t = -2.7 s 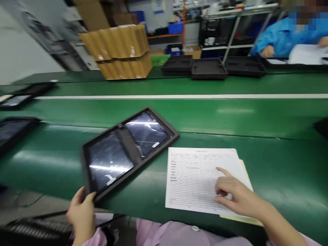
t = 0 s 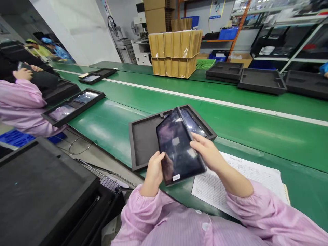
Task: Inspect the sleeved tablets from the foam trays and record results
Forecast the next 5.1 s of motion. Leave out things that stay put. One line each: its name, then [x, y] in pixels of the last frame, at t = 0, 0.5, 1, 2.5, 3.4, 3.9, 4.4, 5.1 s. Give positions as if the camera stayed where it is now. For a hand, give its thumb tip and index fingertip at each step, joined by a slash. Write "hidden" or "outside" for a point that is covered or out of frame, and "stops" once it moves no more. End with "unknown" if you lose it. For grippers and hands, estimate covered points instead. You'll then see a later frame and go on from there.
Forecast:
sleeved black tablet: [178, 147] [184, 147] [187, 148] [150, 139] stops
sleeved black tablet: [195, 124] [195, 124] [195, 124] [183, 126] [187, 135] [176, 138] [180, 144] [182, 130]
left hand: [168, 150]/[166, 152] [169, 144]/[168, 145] [156, 140]/[160, 148] [147, 147]/[146, 139] [178, 132]/[182, 140] [167, 138]/[165, 142] [168, 145]/[162, 149] [171, 139]/[169, 138]
right hand: [188, 144]/[181, 136] [198, 147]/[198, 149] [198, 146]/[203, 150] [189, 130]/[195, 127] [197, 147]/[186, 140] [204, 153]/[201, 154] [201, 149]/[198, 152] [206, 136]/[203, 136]

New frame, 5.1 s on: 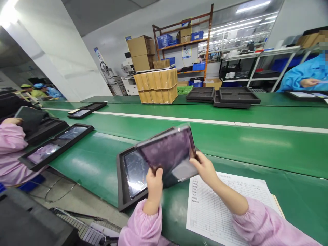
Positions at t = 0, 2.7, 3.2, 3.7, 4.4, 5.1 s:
sleeved black tablet: [168, 156] [174, 150] stops
clear and black pen: hidden [147, 207] [190, 159] [226, 118] [244, 202] [285, 206]
right hand: [190, 158]/[189, 158] [136, 233]/outside outside [232, 97]/[216, 106] [241, 206]/[230, 200] [290, 205]/[285, 207]

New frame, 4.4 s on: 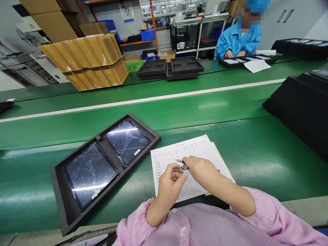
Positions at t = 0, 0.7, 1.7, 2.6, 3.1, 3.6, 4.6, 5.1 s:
clear and black pen: [192, 165] [213, 158] [208, 144] [216, 147] [211, 153] stops
left hand: [185, 174]/[180, 170] [190, 172]/[187, 177] [161, 171]/[160, 167] [156, 154]/[161, 152] stops
right hand: [191, 168]/[185, 167] [215, 156]/[213, 158] [199, 141]/[191, 147] [189, 149]/[194, 152] [188, 152]/[195, 157] stops

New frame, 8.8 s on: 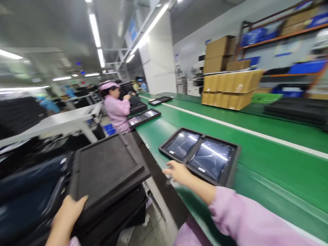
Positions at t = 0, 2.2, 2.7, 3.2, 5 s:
clear and black pen: [169, 178] hidden [172, 182] [154, 154] hidden
foam tray loaded with sleeved tablets: hidden [106, 176] [108, 176] [113, 168] [159, 144]

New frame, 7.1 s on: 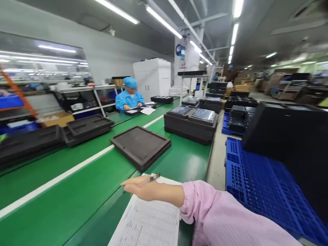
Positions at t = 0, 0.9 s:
clear and black pen: [145, 182] [159, 168]
right hand: [121, 190]/[126, 192] [161, 176]/[161, 180]

